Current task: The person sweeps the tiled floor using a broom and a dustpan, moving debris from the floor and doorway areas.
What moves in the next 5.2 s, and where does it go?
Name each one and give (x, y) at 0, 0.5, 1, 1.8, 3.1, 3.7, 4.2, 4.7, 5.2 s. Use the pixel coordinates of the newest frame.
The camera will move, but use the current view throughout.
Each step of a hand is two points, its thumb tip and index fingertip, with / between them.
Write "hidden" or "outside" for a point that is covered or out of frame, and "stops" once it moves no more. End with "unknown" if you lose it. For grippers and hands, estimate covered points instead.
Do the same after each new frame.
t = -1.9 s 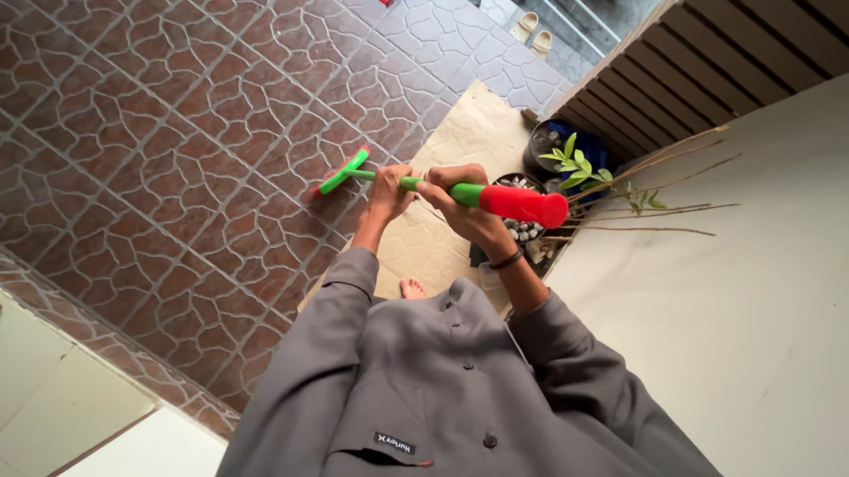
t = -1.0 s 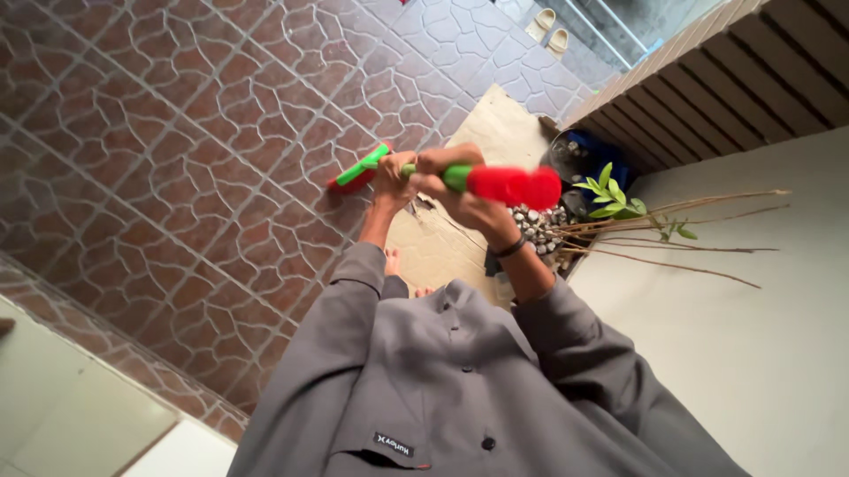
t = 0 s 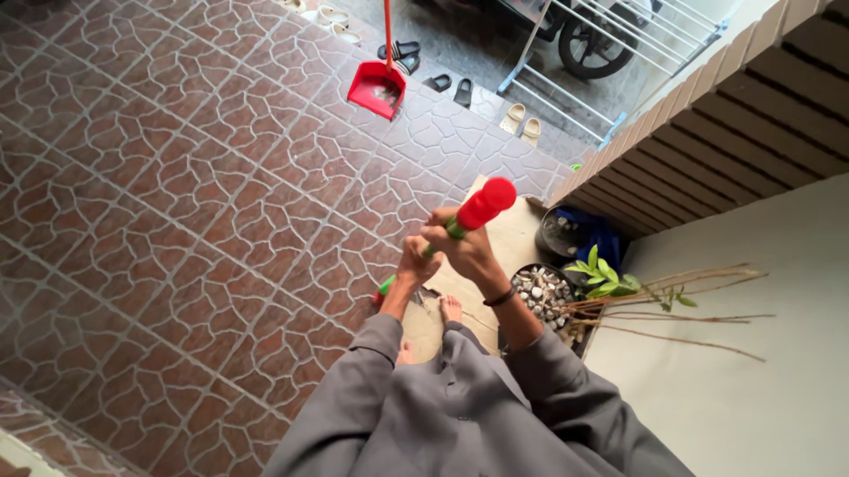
green broom with red grip: (428, 252) (470, 196) (493, 176) (506, 139) (476, 148) (435, 181) (384, 252) (328, 291) (311, 308)
left hand: (438, 249)/(434, 251) (469, 203)/(467, 202) (493, 182)/(488, 184) (501, 152)/(497, 156) (482, 167)/(470, 175) (438, 180)/(431, 192) (394, 240)/(392, 261) (349, 273)/(349, 281) (340, 279)/(339, 289)
right hand: (426, 230)/(432, 238) (495, 172)/(496, 178) (508, 136)/(525, 144) (546, 98)/(567, 111) (516, 60)/(517, 80) (445, 155)/(458, 167) (391, 180)/(421, 192) (293, 276)/(320, 279) (266, 319)/(274, 325)

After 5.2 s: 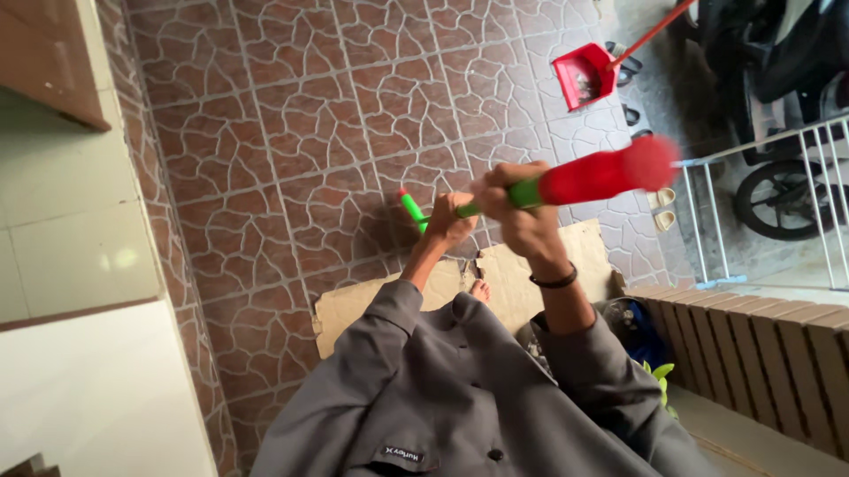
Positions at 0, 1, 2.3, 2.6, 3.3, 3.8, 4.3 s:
green broom with red grip: (463, 211) (424, 239) (309, 298) (233, 288) (160, 249) (158, 193) (120, 127)
left hand: (476, 205)/(466, 212) (458, 236)/(451, 228) (346, 266)/(346, 266) (285, 250)/(282, 264) (237, 230)/(239, 236) (239, 189)/(237, 198) (189, 140)/(185, 150)
right hand: (483, 195)/(480, 205) (402, 244)/(419, 253) (266, 315)/(274, 329) (195, 270)/(225, 292) (36, 233)/(44, 258) (53, 145)/(67, 174) (36, 43)/(60, 67)

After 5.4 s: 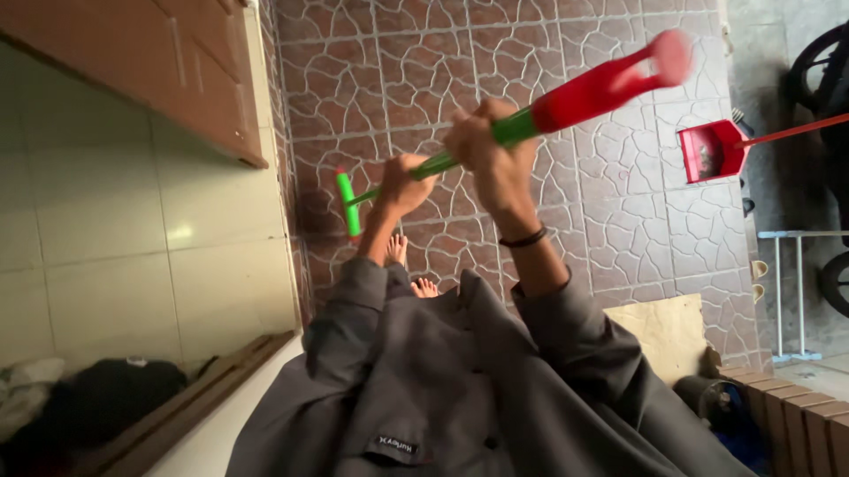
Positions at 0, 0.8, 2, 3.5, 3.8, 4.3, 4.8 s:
green broom with red grip: (423, 170) (422, 129) (390, 13) outside outside outside outside
left hand: (435, 169)/(426, 183) (447, 141)/(443, 145) (407, 47)/(400, 56) outside outside outside outside
right hand: (469, 122)/(478, 147) (386, 62)/(393, 72) outside outside outside outside outside

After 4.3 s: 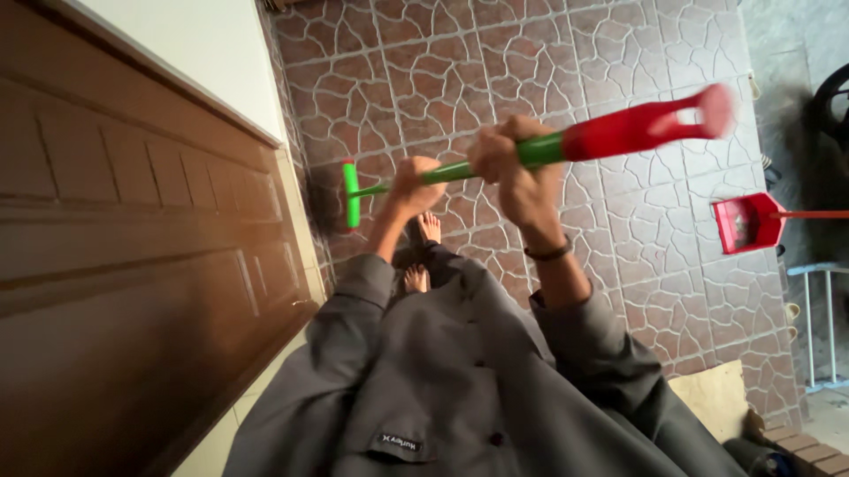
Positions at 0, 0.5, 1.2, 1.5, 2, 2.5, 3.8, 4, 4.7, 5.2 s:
green broom with red grip: (431, 176) (435, 111) (465, 58) (394, 46) outside outside outside outside outside outside
left hand: (442, 172)/(434, 181) (443, 122)/(434, 129) (477, 76)/(464, 91) (408, 68)/(395, 79) (409, 38)/(405, 47) (431, 3)/(428, 4) outside outside outside outside
right hand: (493, 131)/(504, 161) (478, 46)/(487, 72) outside outside outside outside outside outside outside outside

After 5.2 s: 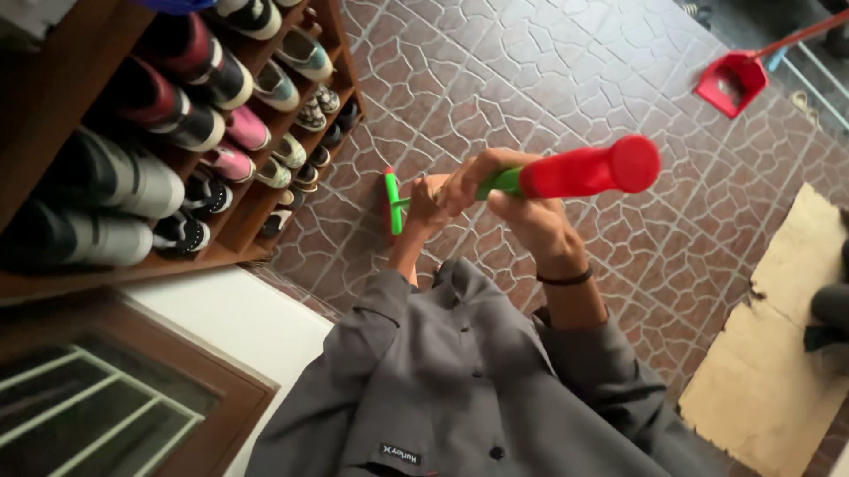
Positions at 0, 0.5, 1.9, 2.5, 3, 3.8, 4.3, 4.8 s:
green broom with red grip: (443, 195) (424, 186) (458, 109) (547, 66) (495, 51) (502, 13) outside outside
left hand: (464, 193)/(454, 194) (431, 181)/(422, 193) (451, 126)/(440, 136) (528, 105)/(516, 109) (484, 92)/(474, 93) (509, 81)/(497, 69) (482, 51)/(482, 51) (539, 19)/(545, 17)
right hand: (494, 199)/(471, 196) (479, 157)/(463, 172) (514, 37)/(512, 54) outside outside/(571, 5) outside outside outside

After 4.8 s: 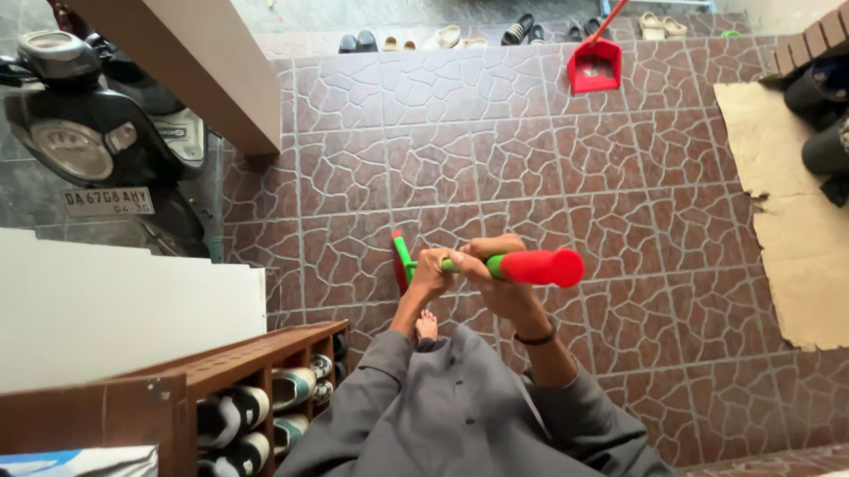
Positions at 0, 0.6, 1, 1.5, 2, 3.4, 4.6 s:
green broom with red grip: (446, 265) (378, 241) (350, 247) (396, 206) (374, 189) (352, 116) (270, 81)
left hand: (457, 267)/(461, 262) (394, 248)/(384, 246) (364, 247)/(354, 253) (424, 206)/(423, 207) (397, 206)/(393, 199) (381, 134)/(375, 143) (320, 118)/(317, 119)
right hand: (459, 254)/(472, 273) (423, 203)/(428, 229) (366, 216)/(370, 236) (369, 166)/(396, 190) (362, 142)/(374, 172) (357, 37)/(366, 62) outside/(233, 23)

